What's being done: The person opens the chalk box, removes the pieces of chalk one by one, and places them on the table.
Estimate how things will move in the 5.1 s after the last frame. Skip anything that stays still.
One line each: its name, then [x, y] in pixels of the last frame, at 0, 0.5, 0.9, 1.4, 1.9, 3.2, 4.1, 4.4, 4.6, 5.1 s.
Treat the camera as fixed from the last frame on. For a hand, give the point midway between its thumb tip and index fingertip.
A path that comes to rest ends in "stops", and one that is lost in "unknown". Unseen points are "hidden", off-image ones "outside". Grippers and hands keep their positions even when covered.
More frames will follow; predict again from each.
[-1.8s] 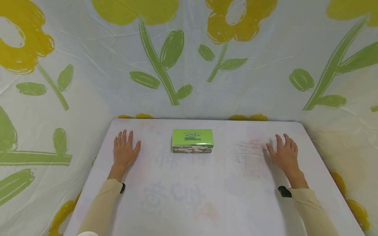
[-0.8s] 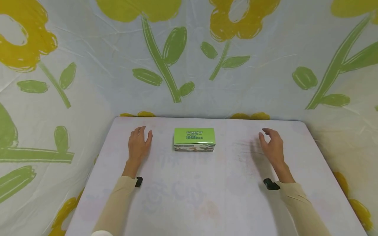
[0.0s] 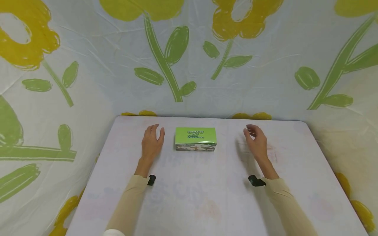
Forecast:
left hand: [167, 127] [175, 128] [180, 129] [184, 130] [184, 132] [186, 145] stops
right hand: [253, 128] [240, 126] [231, 126] [222, 129] [219, 131] [218, 137] [205, 144] [205, 144] [205, 143] [205, 140]

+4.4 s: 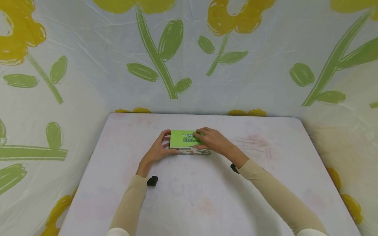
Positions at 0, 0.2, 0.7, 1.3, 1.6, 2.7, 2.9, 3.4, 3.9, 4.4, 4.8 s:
right hand: [200, 141] [201, 141] [200, 137] [210, 128] [215, 133] [216, 125] [216, 126] [215, 129] [218, 128] [213, 142] [213, 143]

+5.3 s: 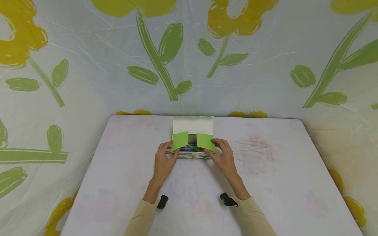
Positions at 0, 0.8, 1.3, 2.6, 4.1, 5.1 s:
left hand: [182, 146] [177, 147] [176, 151] [177, 152] [188, 154] [188, 153]
right hand: [214, 146] [224, 147] [226, 151] [224, 152] [202, 144] [198, 147]

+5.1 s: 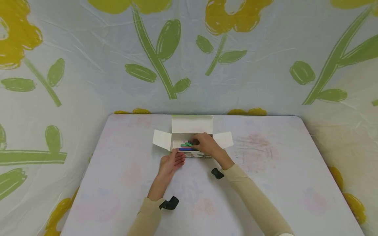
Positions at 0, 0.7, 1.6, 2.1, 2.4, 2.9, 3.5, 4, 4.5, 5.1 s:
green chalk stick: [192, 146] [203, 135] [237, 122] [245, 128] [244, 133] [243, 139] stops
right hand: [197, 145] [209, 135] [244, 122] [252, 127] [251, 132] [250, 138] [251, 132] [243, 124] [227, 122] [203, 135]

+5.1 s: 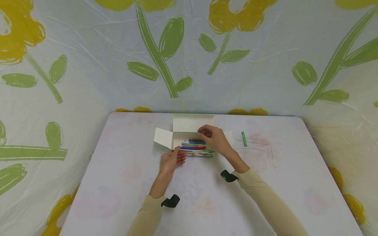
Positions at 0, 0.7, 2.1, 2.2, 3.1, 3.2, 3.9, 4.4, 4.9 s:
blue chalk stick: [188, 148] [188, 148] [186, 145] [187, 143] [212, 126] [218, 122] [238, 123] [239, 130] [238, 136]
right hand: [204, 134] [196, 145] [194, 146] [195, 145] [220, 130] [226, 127] [245, 125] [246, 133] [246, 138]

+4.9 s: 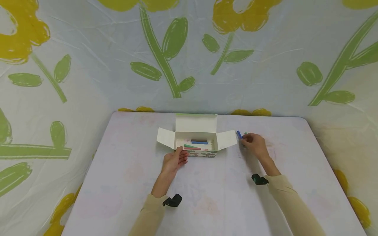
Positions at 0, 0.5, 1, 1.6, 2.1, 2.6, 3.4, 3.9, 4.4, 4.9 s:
pale mint green chalk stick: [192, 146] [192, 146] [192, 146] [192, 146] [192, 146] [192, 146] [192, 146] [193, 145] [194, 144] [202, 135]
right hand: [249, 139] [247, 140] [248, 130] [236, 123] [219, 126] [205, 136] [198, 144] [198, 149] [201, 144] [211, 137]

